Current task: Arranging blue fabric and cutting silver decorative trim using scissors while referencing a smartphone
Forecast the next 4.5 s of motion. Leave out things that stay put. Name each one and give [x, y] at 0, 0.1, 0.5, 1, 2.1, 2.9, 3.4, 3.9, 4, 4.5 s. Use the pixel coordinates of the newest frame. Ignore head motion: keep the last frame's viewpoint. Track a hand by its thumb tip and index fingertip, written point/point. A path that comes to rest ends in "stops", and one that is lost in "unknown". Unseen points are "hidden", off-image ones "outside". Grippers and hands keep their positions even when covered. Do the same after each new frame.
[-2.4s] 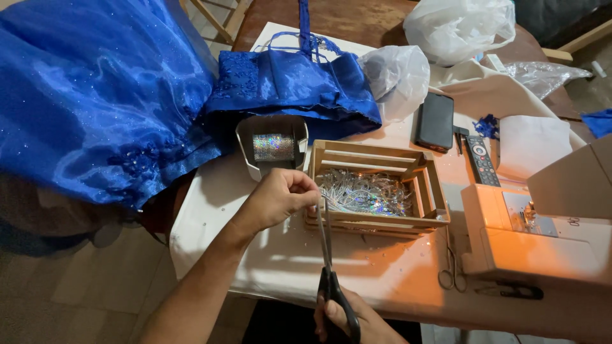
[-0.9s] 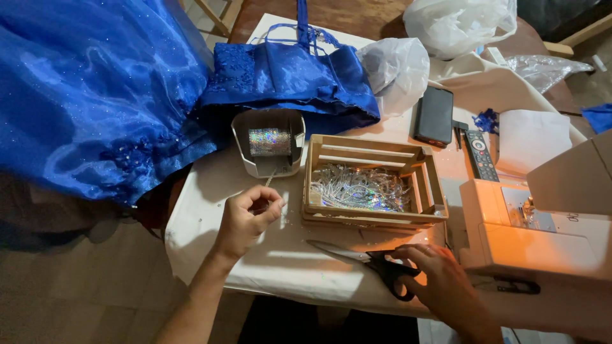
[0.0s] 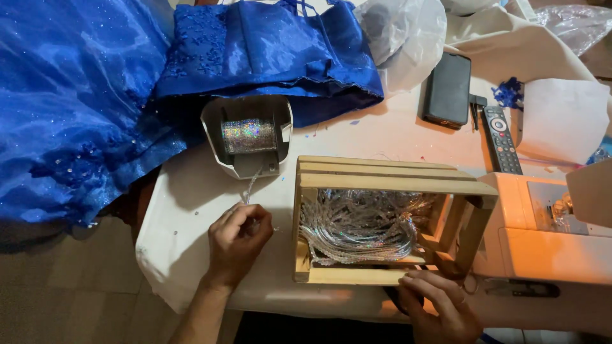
slatted wooden crate with silver trim pieces: [387, 223] [388, 224] [386, 213] [369, 194] [359, 215] stops
white plastic tub: [248, 138] [248, 138] [248, 138] [248, 138] [248, 138] [244, 161] [190, 190] stops
long strand of silver sequin trim: [247, 198] [247, 198] [247, 196] [244, 194] [243, 187] [282, 187] [291, 198] [277, 248] outside [260, 297]
left hand: [267, 217]/[265, 220] [266, 217]/[265, 220] [266, 218]/[263, 218] [254, 214]/[255, 212] [237, 199]/[232, 151] [246, 76]/[247, 110] [247, 197]/[254, 145] [240, 145]/[256, 160] [248, 154]/[249, 194] [254, 209]/[261, 230]
right hand: [398, 281]/[405, 278] [394, 281]/[404, 279] [405, 265]/[412, 261] [394, 244]/[401, 224] [262, 177]/[254, 177] [382, 176]/[383, 164] [370, 255]/[350, 240] outside outside [298, 264]/[278, 290]

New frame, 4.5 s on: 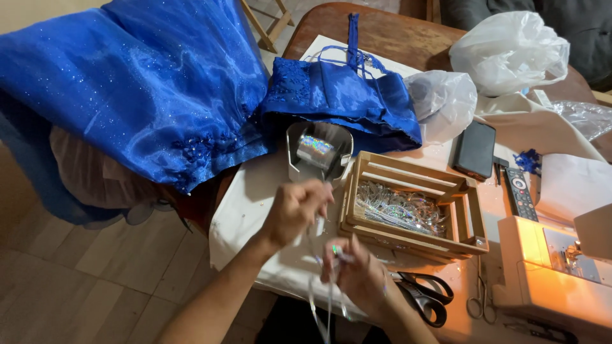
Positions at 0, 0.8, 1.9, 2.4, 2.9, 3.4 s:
long strand of silver sequin trim: [320, 263] [308, 255] [334, 261] [327, 229] [308, 255] [325, 242]
left hand: [329, 194]/[329, 212] [326, 178]/[333, 184] [304, 282]/[309, 295] [332, 249]/[347, 256] [319, 191]/[327, 198] [298, 263]/[309, 279]
right hand: [353, 242]/[333, 263] [329, 274]/[300, 287] [333, 228]/[328, 249] [329, 214]/[309, 232] [305, 326]/[295, 337] [327, 232]/[318, 259]

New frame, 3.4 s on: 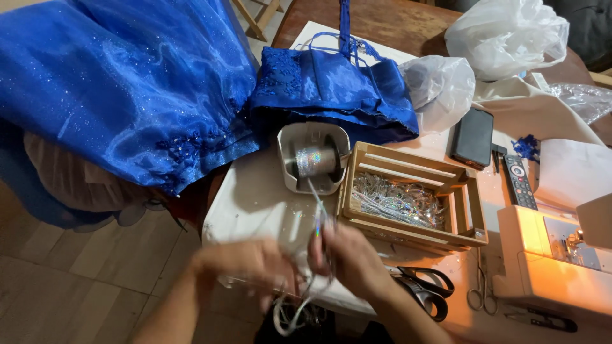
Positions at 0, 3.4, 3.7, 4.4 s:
long strand of silver sequin trim: [320, 244] hidden [309, 274] [323, 231]
left hand: [293, 266]/[304, 282] [311, 197]/[281, 212] [291, 162]/[278, 169] [329, 238]/[327, 189]

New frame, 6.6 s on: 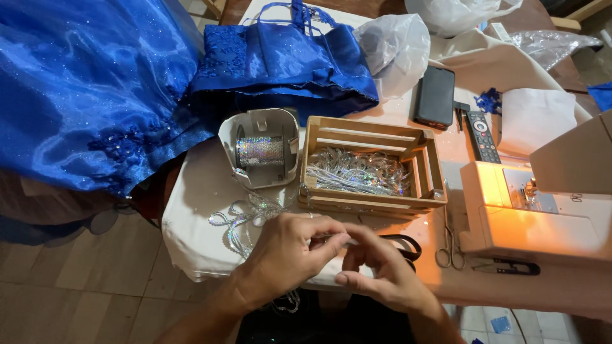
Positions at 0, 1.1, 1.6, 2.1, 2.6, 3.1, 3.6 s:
long strand of silver sequin trim: [251, 222] [326, 241] [336, 245] [348, 205] [343, 190] stops
left hand: [346, 238]/[347, 236] [314, 242]/[315, 242] [320, 249]/[321, 247] [305, 206]/[309, 204] [301, 186]/[300, 186] [302, 186]/[300, 185] [301, 185]/[295, 188]
right hand: [338, 279]/[333, 229] [400, 250]/[392, 243] [408, 247]/[402, 242] [451, 205]/[450, 204] [448, 195]/[449, 194] [444, 200]/[443, 199] [445, 197]/[443, 198]

